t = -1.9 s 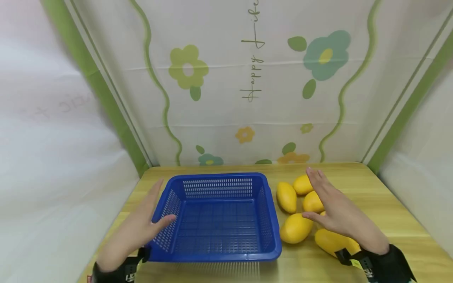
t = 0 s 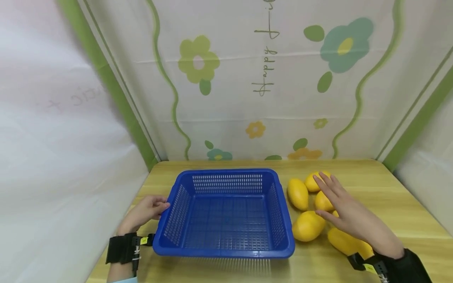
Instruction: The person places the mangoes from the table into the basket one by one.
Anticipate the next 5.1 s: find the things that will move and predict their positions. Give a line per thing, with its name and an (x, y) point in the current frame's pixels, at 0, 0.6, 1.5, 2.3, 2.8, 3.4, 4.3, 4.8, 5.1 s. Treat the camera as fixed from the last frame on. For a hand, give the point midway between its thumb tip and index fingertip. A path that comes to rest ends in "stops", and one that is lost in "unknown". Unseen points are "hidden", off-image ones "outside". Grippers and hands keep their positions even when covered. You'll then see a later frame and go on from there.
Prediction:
large yellow mango: (350, 244) (350, 244) (350, 244) (350, 244) (350, 244) (348, 251) stops
right hand: (318, 196) (336, 208) (349, 240) (344, 242) (341, 247) (341, 245) (341, 244) (347, 244) (345, 240)

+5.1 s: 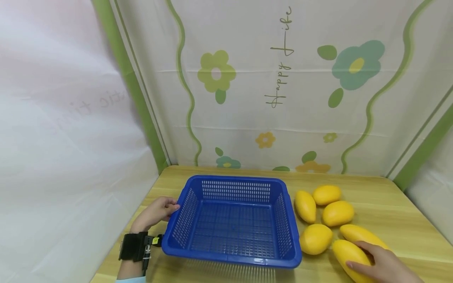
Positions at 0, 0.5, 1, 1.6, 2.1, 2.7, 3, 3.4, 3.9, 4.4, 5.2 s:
large yellow mango: (355, 263) (352, 258) (349, 254) (346, 254) (344, 250) (339, 246) (335, 244) (331, 242) (325, 238) (319, 236) (313, 231)
right hand: (352, 254) (352, 246) (347, 242) (344, 241) (341, 238) (337, 235) (335, 233) (330, 231) (325, 228) (320, 225) (312, 220)

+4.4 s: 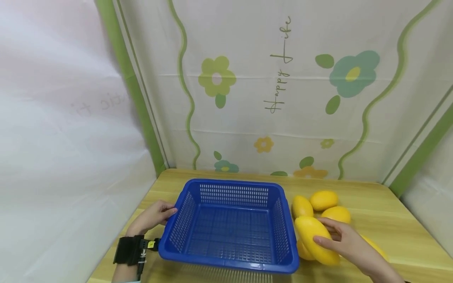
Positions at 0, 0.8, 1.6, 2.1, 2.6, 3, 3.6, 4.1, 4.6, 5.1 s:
large yellow mango: (316, 241) (310, 235) (301, 229) (289, 226) (285, 226) (280, 228) (274, 229) (265, 231) (261, 232) (258, 236)
right hand: (318, 230) (309, 225) (297, 218) (285, 217) (280, 218) (275, 220) (268, 221) (258, 227) (253, 229) (250, 236)

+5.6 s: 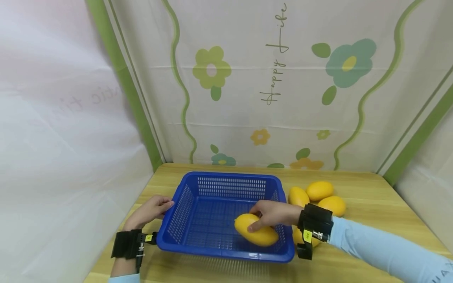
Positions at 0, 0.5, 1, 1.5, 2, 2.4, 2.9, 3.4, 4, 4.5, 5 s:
large yellow mango: (256, 230) (259, 230) (258, 233) (254, 234) (253, 237) stops
right hand: (249, 232) (252, 233) (249, 235) (246, 236) (244, 235) (244, 237) (245, 238) (249, 236) (267, 220) (287, 213) (306, 213)

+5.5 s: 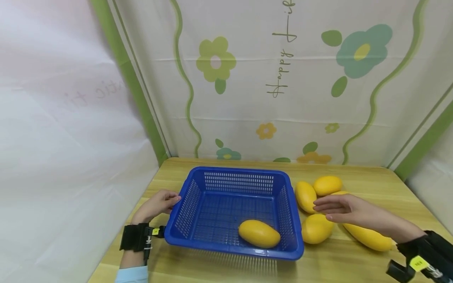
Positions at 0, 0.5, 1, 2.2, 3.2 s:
right hand: (323, 211) (332, 212) (343, 214) unknown

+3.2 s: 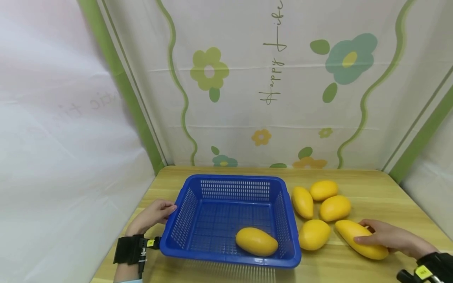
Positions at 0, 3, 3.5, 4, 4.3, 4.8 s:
long yellow mango: hidden hidden (350, 229) (346, 228) (344, 227) (341, 224)

